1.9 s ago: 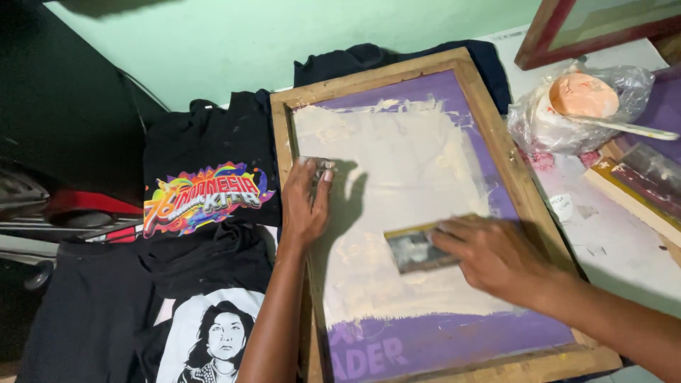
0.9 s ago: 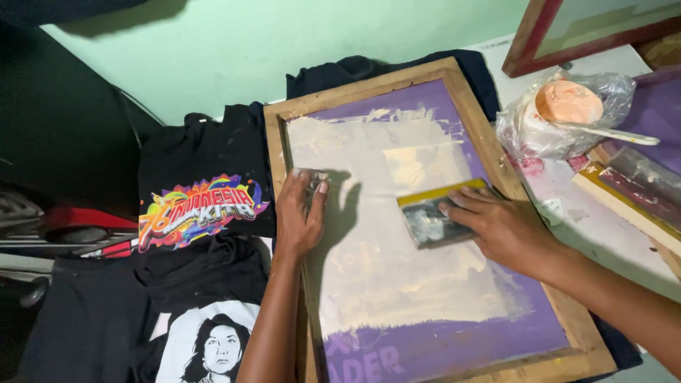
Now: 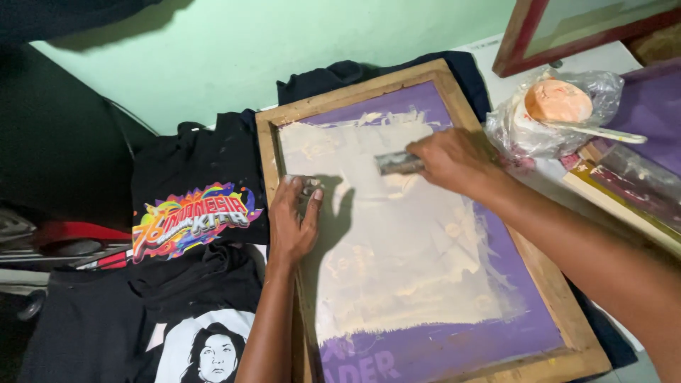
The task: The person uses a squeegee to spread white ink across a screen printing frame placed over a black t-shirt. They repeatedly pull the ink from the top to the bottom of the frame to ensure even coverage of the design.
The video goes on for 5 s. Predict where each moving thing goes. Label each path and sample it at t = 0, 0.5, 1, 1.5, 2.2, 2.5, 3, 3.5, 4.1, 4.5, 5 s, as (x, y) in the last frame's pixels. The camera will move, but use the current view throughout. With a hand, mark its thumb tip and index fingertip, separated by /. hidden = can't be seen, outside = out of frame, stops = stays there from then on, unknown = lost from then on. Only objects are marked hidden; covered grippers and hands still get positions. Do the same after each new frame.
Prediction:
squeegee with yellow blade: (419, 160) (465, 262) (397, 162) (376, 182) (362, 139) (354, 151) (399, 248) (326, 162) (336, 195) (359, 213) (313, 141)
left hand: (318, 190)/(314, 189) (317, 190)/(311, 190) (295, 186)/(296, 175) (293, 185)/(286, 165) (293, 189)/(287, 168) (291, 187)/(285, 166) (291, 188)/(285, 167) (249, 199)/(245, 177) (250, 196)/(243, 179) (257, 197)/(247, 179) (257, 197)/(248, 179)
right hand: (425, 173)/(417, 159) (474, 272)/(466, 262) (401, 178)/(389, 157) (382, 201)/(363, 175) (365, 155)/(361, 142) (348, 163)/(343, 149) (401, 265)/(393, 248) (327, 175)/(323, 163) (333, 209)/(320, 194) (367, 213)/(357, 193) (309, 155)/(298, 135)

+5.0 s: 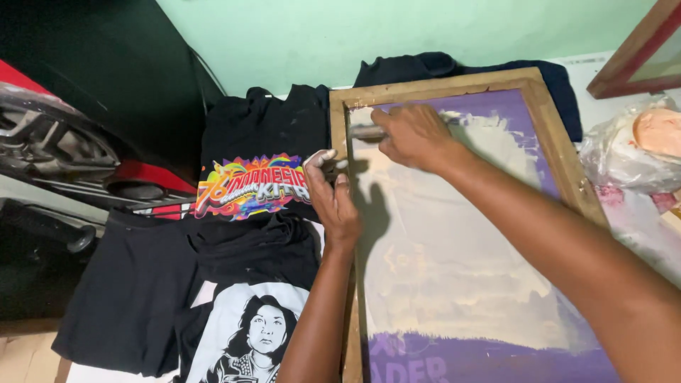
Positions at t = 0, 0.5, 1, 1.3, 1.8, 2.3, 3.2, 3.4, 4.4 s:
squeegee with yellow blade: (394, 131) (400, 177) (441, 304) (443, 206) (416, 267) (418, 204) (446, 326) (450, 249) (464, 215)
left hand: (338, 177)/(332, 156) (339, 178)/(333, 156) (351, 174)/(348, 154) (385, 188)/(388, 163) (361, 251)/(382, 201) (356, 248)/(380, 196) (388, 345)/(404, 293) (421, 261)/(419, 254) (435, 231)/(433, 220)
right hand: (386, 145)/(378, 122) (392, 188)/(392, 178) (456, 315)/(429, 299) (441, 226)/(437, 204) (410, 289)/(408, 271) (411, 220)/(404, 200) (439, 347)/(425, 316) (457, 281)/(450, 253) (493, 238)/(480, 215)

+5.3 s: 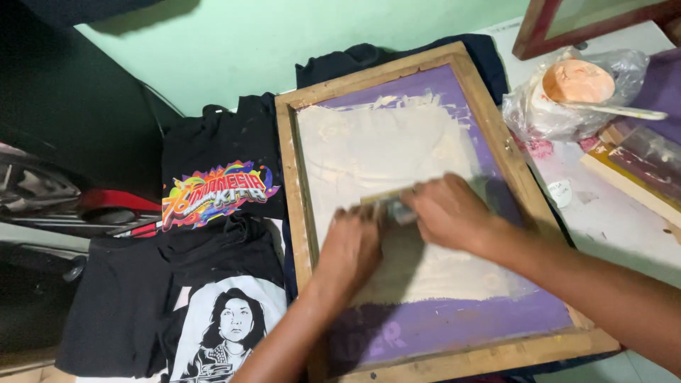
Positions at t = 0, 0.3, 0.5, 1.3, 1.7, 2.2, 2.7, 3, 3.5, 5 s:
squeegee with yellow blade: (404, 205) (425, 267) (419, 226) (422, 230) (425, 236) (424, 236) (462, 194) (465, 193) (460, 193) (443, 217)
left hand: (376, 235)/(380, 225) (398, 284)/(400, 268) (401, 258)/(387, 250) (415, 322)/(410, 220) (416, 332)/(423, 241) (408, 329)/(410, 261) (370, 260)/(353, 207) (348, 249)/(322, 197) (341, 267)/(313, 227) (433, 300)/(396, 226)
right hand: (424, 218)/(417, 209) (453, 275)/(444, 263) (449, 246)/(427, 222) (455, 237)/(423, 225) (478, 239)/(433, 228) (461, 242)/(429, 230) (509, 202)/(475, 188) (513, 200)/(480, 185) (503, 201)/(477, 186) (475, 229)/(445, 219)

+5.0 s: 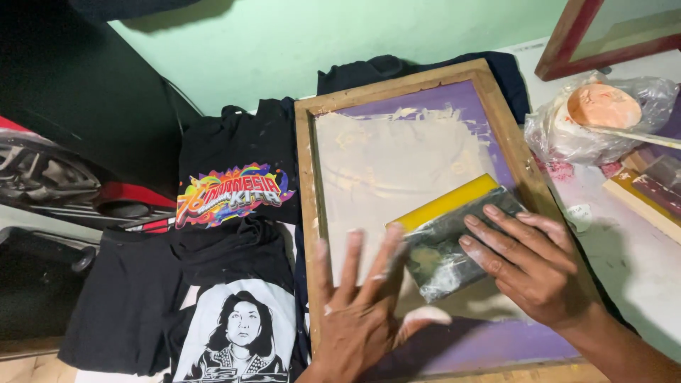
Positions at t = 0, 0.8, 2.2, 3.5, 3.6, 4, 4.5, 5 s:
squeegee with yellow blade: (460, 236) (473, 244) (466, 254) (492, 191) (492, 192) (471, 204) (485, 155) (394, 133)
left hand: (446, 320)/(413, 242) (430, 309)/(410, 224) (380, 322)/(371, 275) (403, 248)/(379, 211) (413, 260)/(379, 217) (401, 251)/(386, 218) (408, 283)/(390, 262) (382, 244)/(378, 225)
right hand: (493, 252)/(461, 238) (524, 241)/(484, 229) (526, 245)/(477, 247) (531, 200)/(514, 177) (534, 203)/(515, 177) (521, 211)/(492, 191) (493, 164)/(490, 154) (401, 143)/(393, 124)

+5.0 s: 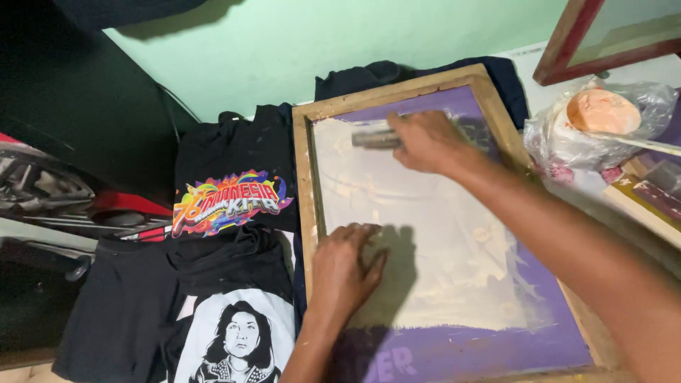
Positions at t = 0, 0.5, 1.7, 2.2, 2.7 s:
squeegee with yellow blade: (395, 138) (421, 222) (370, 192) (426, 302) (451, 257)
left hand: (384, 252)/(380, 233) (351, 197)/(329, 168) (316, 225)/(303, 160) (323, 259)/(337, 193) (398, 318)/(422, 241)
right hand: (401, 149)/(393, 130) (412, 240)/(408, 233) (353, 197)/(362, 203) (449, 301)/(420, 308) (453, 261)/(451, 266)

